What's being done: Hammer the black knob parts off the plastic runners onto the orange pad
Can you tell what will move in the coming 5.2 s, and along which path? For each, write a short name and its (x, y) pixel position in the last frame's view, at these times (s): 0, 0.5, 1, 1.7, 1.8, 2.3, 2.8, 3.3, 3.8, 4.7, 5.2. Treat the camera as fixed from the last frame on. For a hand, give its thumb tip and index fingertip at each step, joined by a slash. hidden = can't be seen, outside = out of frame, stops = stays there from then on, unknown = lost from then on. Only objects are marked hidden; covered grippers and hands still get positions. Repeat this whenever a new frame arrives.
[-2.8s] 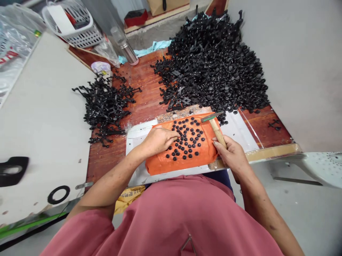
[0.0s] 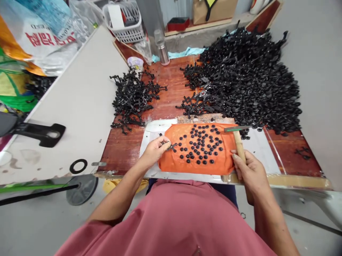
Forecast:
black branched plastic runner: (169, 146) (174, 150) (173, 147) (172, 152) (172, 152) (173, 153) (172, 152) (174, 151) (172, 149) (166, 169) (166, 173)
left hand: (173, 144)/(170, 146) (177, 147)/(173, 150) (175, 145)/(173, 147) (178, 148)/(171, 151) (177, 149)/(171, 152) (177, 150)/(173, 153) (179, 149)/(172, 151) (177, 150)/(175, 154) (178, 150)/(173, 150) (167, 156)/(168, 162) (167, 162)/(166, 166)

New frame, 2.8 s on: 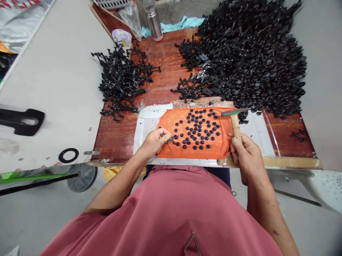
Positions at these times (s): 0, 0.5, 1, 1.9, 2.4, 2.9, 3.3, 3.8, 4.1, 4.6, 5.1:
wooden-handled hammer with green head: (237, 132) (237, 133) (237, 132) (237, 133) (237, 134) (237, 134) (237, 133) (237, 133) (237, 133) (199, 151) (201, 151)
black branched plastic runner: (168, 138) (169, 137) (167, 135) (161, 155) (161, 159) (164, 162) stops
left hand: (174, 135)/(168, 138) (173, 137)/(171, 140) (174, 136)/(168, 136) (162, 142)/(163, 148) (162, 148)/(161, 152) (169, 144)/(168, 152) (170, 144)/(169, 153) (172, 144)/(168, 153) (174, 145)/(169, 152) stops
right hand: (232, 137)/(228, 138) (232, 138)/(228, 136) (231, 138)/(228, 136) (229, 139)/(227, 138) (230, 139)/(227, 137) (230, 139)/(228, 138) (229, 139)/(227, 136) (230, 140)/(228, 136) (232, 139)/(228, 136) (208, 164)/(200, 145) (206, 163)/(199, 145)

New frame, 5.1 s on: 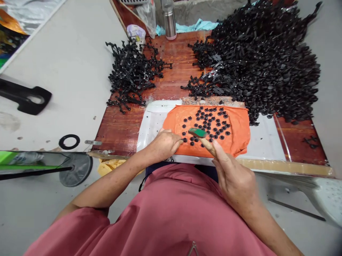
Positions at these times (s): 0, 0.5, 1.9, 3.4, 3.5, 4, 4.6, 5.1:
wooden-handled hammer with green head: (211, 148) (221, 141) (220, 152) (199, 142) (197, 136) (191, 128) (189, 138) (205, 135)
black branched plastic runner: (170, 158) hidden (178, 143) (158, 144) (158, 144) (153, 138) (174, 147) (169, 137)
left hand: (181, 142)/(176, 148) (180, 141)/(174, 149) (180, 142)/(175, 150) (157, 142)/(161, 141) (155, 141)/(160, 141) (155, 140)/(152, 142) (178, 147)/(180, 142) (180, 136)/(175, 135)
right hand: (215, 161)/(210, 141) (225, 156)/(224, 135) (220, 157)/(215, 156) (207, 140)/(200, 133) (204, 136)/(197, 130) (196, 126)/(196, 129) (183, 146)/(180, 147) (201, 146)/(197, 141)

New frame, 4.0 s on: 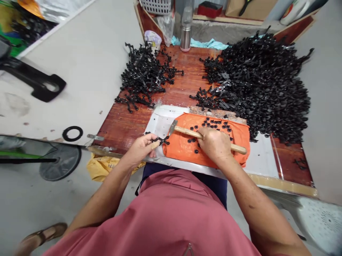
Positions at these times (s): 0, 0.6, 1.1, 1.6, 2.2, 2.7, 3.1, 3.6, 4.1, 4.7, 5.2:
wooden-handled hammer with green head: (196, 135) (196, 146) (212, 145) (238, 161) (230, 162) (211, 157) (213, 149) (216, 150) (209, 149) (220, 145) (206, 144)
black branched plastic runner: (160, 140) (180, 152) (177, 142) (184, 141) (184, 141) (183, 141) (183, 140) (183, 141) (183, 141) (183, 138) (194, 146)
left hand: (162, 142)/(158, 144) (184, 153)/(185, 148) (188, 143)/(182, 140) (195, 138)/(186, 136) (194, 139)/(186, 136) (191, 138)/(186, 137) (193, 136)/(185, 134) (193, 137)/(186, 136) (190, 137)/(186, 136) (191, 138)/(187, 127) (203, 143)/(197, 133)
right hand: (202, 135)/(200, 137) (190, 153)/(186, 153) (207, 155)/(203, 149) (235, 171)/(229, 165) (229, 173)/(224, 162) (220, 169)/(214, 154) (220, 163)/(216, 145) (221, 162)/(217, 146) (216, 162)/(211, 144) (222, 159)/(223, 139) (201, 155)/(202, 146)

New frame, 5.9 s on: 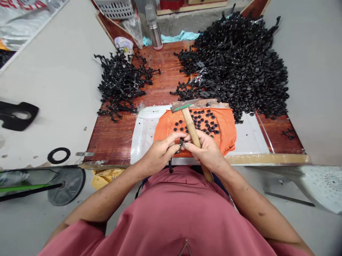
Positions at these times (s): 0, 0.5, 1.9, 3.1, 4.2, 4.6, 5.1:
wooden-handled hammer with green head: (193, 132) (211, 138) (191, 132) (209, 148) (206, 157) (208, 155) (200, 154)
black branched plastic runner: (177, 148) (168, 136) (169, 135) (177, 153) stops
left hand: (180, 146)/(187, 140) (170, 128)/(171, 128) (171, 131)/(171, 129) (180, 146)/(180, 146) (183, 148)/(181, 145) (181, 149)/(179, 146) (180, 148)/(178, 148)
right hand: (183, 144)/(186, 141) (205, 146)/(204, 141) (201, 143)/(192, 126) (215, 160)/(209, 142) (211, 167)/(206, 150) (214, 167)/(208, 148) (211, 166)/(203, 148)

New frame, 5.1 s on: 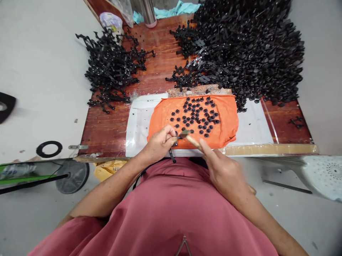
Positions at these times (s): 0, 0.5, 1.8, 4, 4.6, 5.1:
wooden-handled hammer with green head: (197, 145) (196, 138) (210, 134) (245, 126) stops
black branched plastic runner: (173, 146) (171, 139) (158, 116) hidden hidden hidden
black branched plastic runner: hidden hidden hidden (188, 76) (182, 73) (184, 65)
left hand: (176, 139)/(173, 140) (180, 145)/(177, 137) (165, 119)/(166, 121) (186, 80)/(185, 78) (178, 74)/(177, 76) (181, 66)/(185, 59)
right hand: (208, 158)/(200, 139) (190, 151)/(189, 147) (209, 144)/(205, 137) (243, 129)/(240, 122) (242, 129)/(235, 129) unknown

